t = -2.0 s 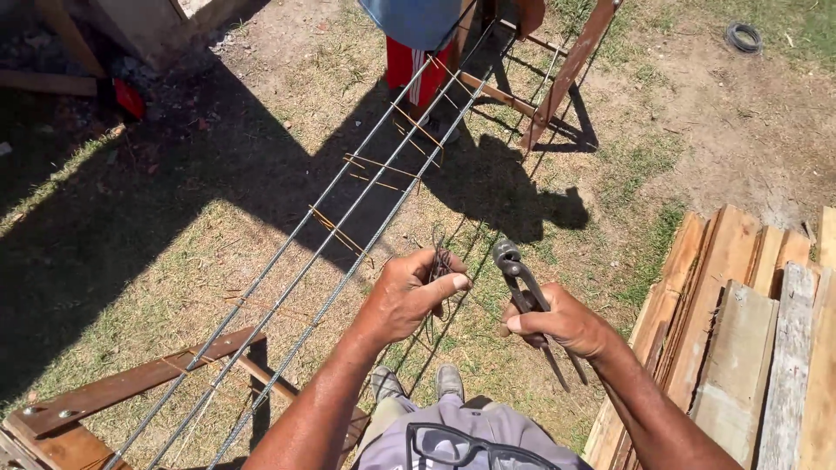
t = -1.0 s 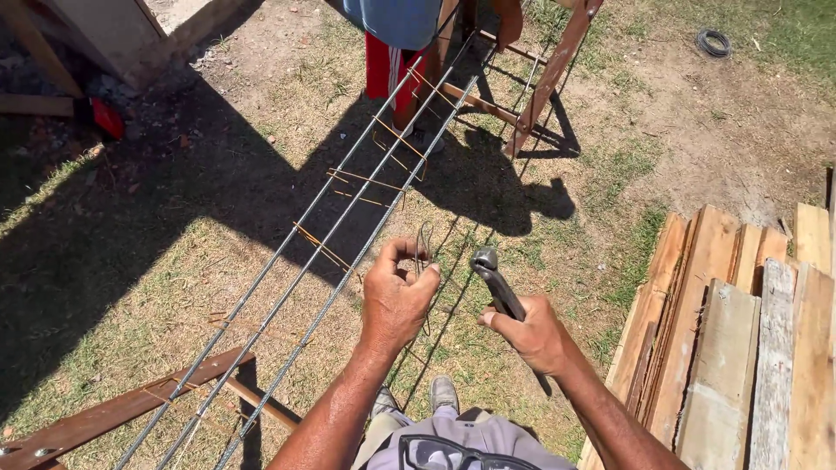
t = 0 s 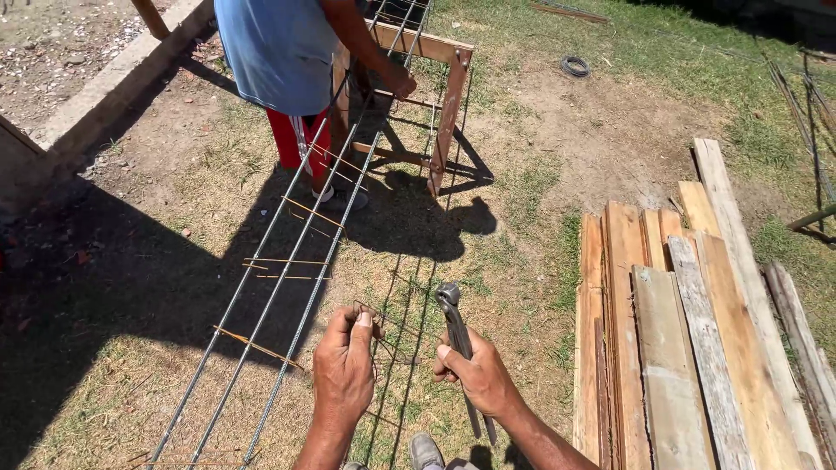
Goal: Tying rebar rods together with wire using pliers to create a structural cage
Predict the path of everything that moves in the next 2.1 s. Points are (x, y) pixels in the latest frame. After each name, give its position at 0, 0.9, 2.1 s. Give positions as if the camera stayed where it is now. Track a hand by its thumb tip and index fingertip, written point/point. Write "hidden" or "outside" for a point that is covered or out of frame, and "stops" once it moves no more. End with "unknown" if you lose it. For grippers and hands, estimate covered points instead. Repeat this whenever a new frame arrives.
long-handled steel pincer pliers: (461, 342) (433, 377) (459, 394)
bundle of thin tie wire: (375, 337) (350, 343) (360, 330)
left hand: (364, 318)/(377, 319) (316, 289)/(328, 301) (329, 288)/(339, 306)
right hand: (441, 348)/(437, 346) (438, 379)/(421, 367) (462, 395)/(454, 397)

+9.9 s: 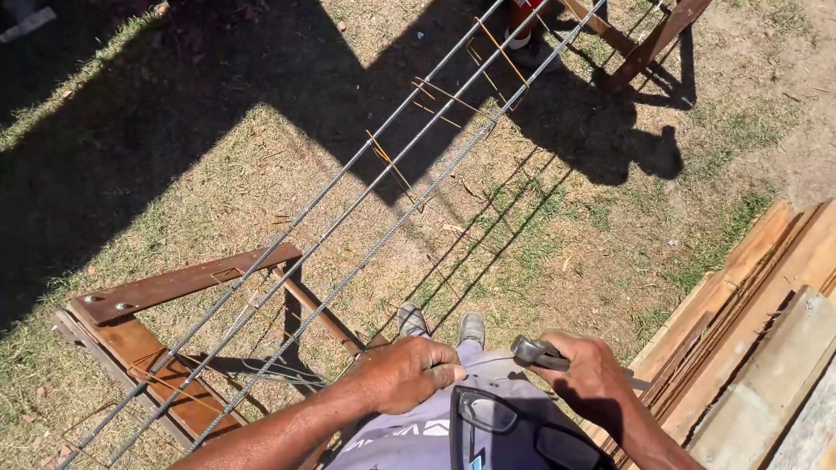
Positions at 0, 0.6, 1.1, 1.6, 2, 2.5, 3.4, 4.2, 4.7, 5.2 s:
long-handled steel pincer pliers: (553, 359) (519, 334) (521, 222) (531, 158) (484, 159) (454, 178) (444, 178) (456, 203) (459, 183) (436, 180)
bundle of thin tie wire: (473, 363) (444, 355) (418, 306) (418, 295) (419, 227) (436, 208) (427, 205) (433, 219) (435, 204) (428, 201)
left hand: (462, 372)/(451, 384) (430, 358)/(440, 357) (417, 307)/(421, 313) (418, 302)/(421, 305) (426, 244)/(419, 231) (434, 216)/(440, 219) (436, 215)/(439, 219) (437, 210)/(436, 216) (434, 202)/(434, 220) (435, 201)/(435, 221)
right hand: (537, 370)/(534, 359) (496, 342)/(504, 345) (507, 239)/(504, 238) (507, 167)/(521, 175) (462, 172)/(469, 174) (430, 189)/(431, 188) (424, 179)/(417, 182) (459, 205)/(445, 196) (445, 195)/(442, 191) (414, 183)/(415, 185)

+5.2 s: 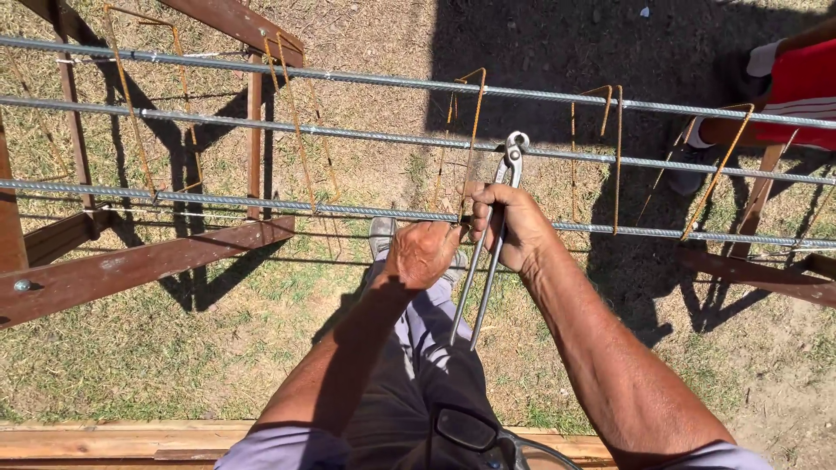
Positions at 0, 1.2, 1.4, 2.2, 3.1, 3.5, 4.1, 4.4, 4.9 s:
long-handled steel pincer pliers: (496, 219) (489, 227) (487, 239) (494, 243) (471, 222) (473, 216) (479, 220) (509, 249) (459, 340)
bundle of thin tie wire: (461, 222) (461, 214) (462, 218) (460, 221) (444, 242) (451, 233) (428, 270) (420, 278) (424, 267)
left hand: (468, 228)/(444, 240) (465, 218)/(443, 237) (462, 224)/(443, 231) (458, 227)/(440, 244) (449, 243)/(438, 221) (453, 249)/(447, 239) (442, 250)/(452, 246) (448, 247)/(453, 242) (438, 246)/(446, 236)
right hand: (473, 194)/(471, 192) (476, 192)/(465, 188) (476, 198)/(463, 189) (462, 217)/(466, 208) (456, 224)/(470, 223) (453, 223)/(462, 221) (460, 229)/(461, 222) (480, 242)/(487, 233) (449, 376)/(450, 374)

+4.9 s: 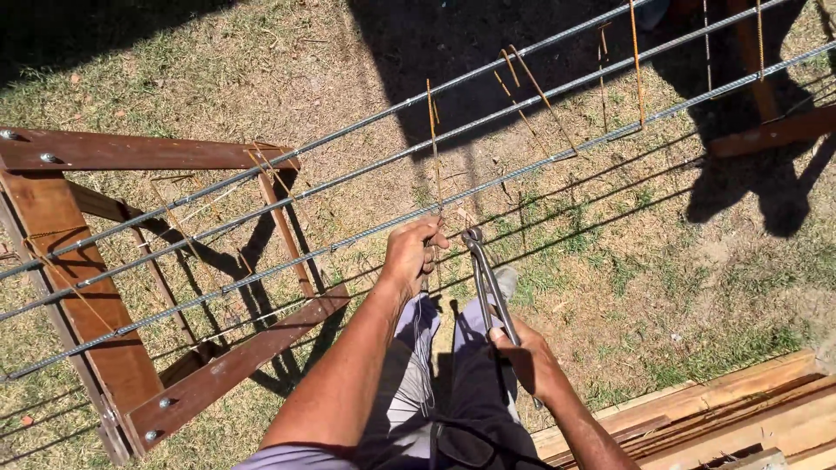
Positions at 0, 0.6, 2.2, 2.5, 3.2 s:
long-handled steel pincer pliers: (492, 300) (461, 296) hidden hidden hidden
right hand: (495, 332)/(501, 335) (464, 324)/(456, 299) unknown

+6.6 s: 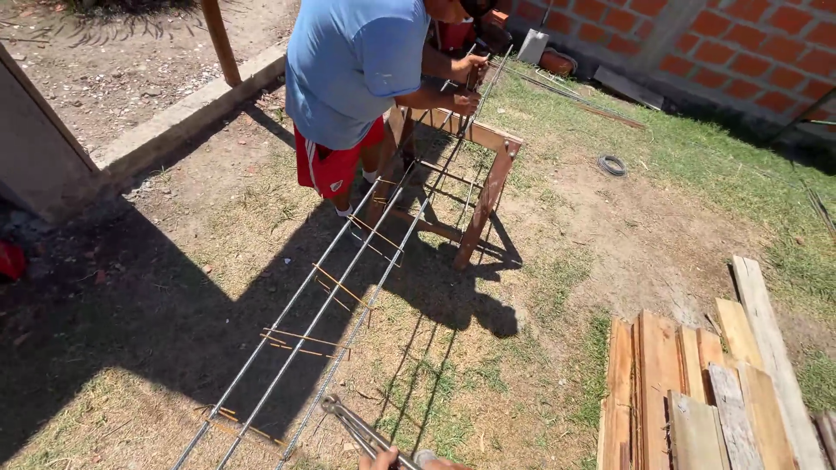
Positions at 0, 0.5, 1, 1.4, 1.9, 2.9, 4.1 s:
long-handled steel pincer pliers: hidden (394, 367) (405, 346) (370, 386) (579, 316) (454, 423) (338, 319)
bundle of thin tie wire: hidden (389, 416) (385, 418) (365, 413) (374, 446) outside (354, 401)

